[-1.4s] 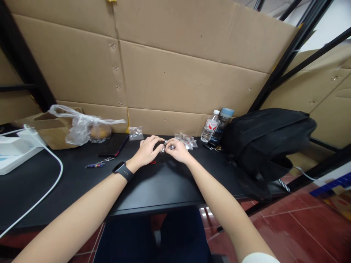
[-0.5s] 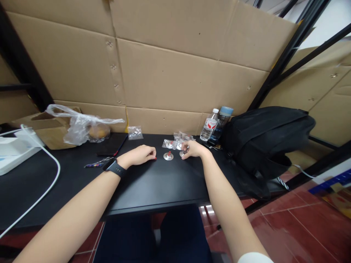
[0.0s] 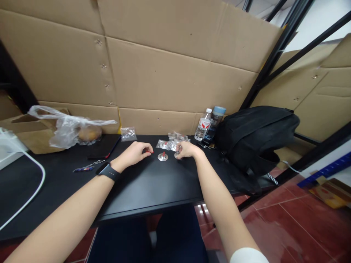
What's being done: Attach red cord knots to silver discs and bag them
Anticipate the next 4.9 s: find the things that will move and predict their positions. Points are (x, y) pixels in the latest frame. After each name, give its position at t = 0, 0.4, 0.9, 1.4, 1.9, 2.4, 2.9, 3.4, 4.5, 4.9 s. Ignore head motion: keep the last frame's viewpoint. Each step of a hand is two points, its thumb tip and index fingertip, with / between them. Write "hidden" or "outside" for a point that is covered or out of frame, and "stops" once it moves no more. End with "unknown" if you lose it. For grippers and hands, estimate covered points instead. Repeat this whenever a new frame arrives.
silver disc: (178, 156) (179, 157) (181, 158) (183, 158) (179, 158) (168, 146) (154, 143) (154, 143) (159, 146) (157, 151)
small red cord knot: (149, 153) (153, 152) (153, 152) (153, 152) (154, 151) (155, 148) (152, 144) (152, 143) (158, 145) (157, 149)
left hand: (152, 154)/(152, 154) (153, 153)/(153, 152) (153, 153)/(153, 153) (153, 153)/(154, 153) (154, 151)/(154, 151) (154, 148)/(154, 149) (155, 144)/(155, 145) (154, 144)/(154, 144) (157, 147)/(158, 146) (157, 152)/(156, 153)
right hand: (179, 159)/(178, 153) (181, 162)/(178, 155) (181, 162)/(180, 155) (181, 162)/(179, 153) (178, 162)/(175, 154) (169, 155)/(165, 145) (154, 150)/(157, 141) (154, 151)/(158, 142) (158, 147)/(159, 150) (160, 151)/(161, 151)

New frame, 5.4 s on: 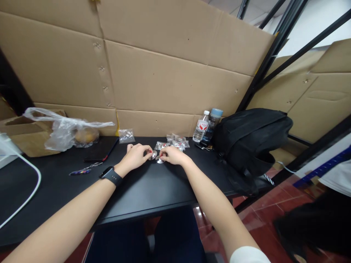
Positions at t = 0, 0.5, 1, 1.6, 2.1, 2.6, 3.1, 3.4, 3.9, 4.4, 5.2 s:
silver disc with red knot: (160, 160) (157, 148) (158, 149) (165, 146) (167, 155) (163, 159) (156, 158) (156, 160) (156, 159) hidden hidden
small clear plastic bag: (127, 135) (127, 135) (127, 135) (134, 140) (150, 154) (152, 157) (150, 157) (149, 156) (148, 154) (150, 153) (151, 153)
left hand: (152, 153)/(152, 155) (155, 149)/(154, 150) (154, 150)/(154, 150) (139, 153)/(139, 149) (153, 173)/(162, 166) (152, 172)/(162, 167) (148, 172)/(160, 166) (147, 171)/(159, 166) (147, 170)/(157, 166) (140, 170)/(156, 166) (147, 154)/(147, 155)
right hand: (162, 158)/(161, 158) (157, 147)/(158, 148) (154, 152)/(153, 146) (162, 153)/(159, 144) (168, 163)/(165, 157) (164, 165)/(162, 159) (161, 162)/(158, 158) (159, 162)/(157, 159) (161, 159)/(158, 159) (155, 155)/(157, 150) (156, 157)/(156, 153)

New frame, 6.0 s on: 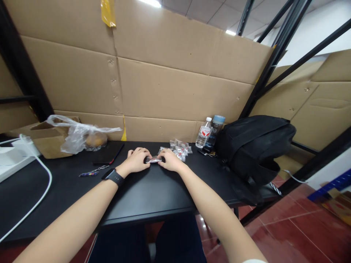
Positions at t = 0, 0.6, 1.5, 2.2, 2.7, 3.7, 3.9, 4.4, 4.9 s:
left hand: (149, 163)/(151, 159) (152, 155)/(151, 149) (149, 165)/(147, 154) stops
right hand: (159, 163)/(157, 159) (165, 157)/(163, 153) (185, 165)/(192, 151) (185, 164)/(192, 151) (185, 164)/(191, 151) (187, 164)/(192, 151) stops

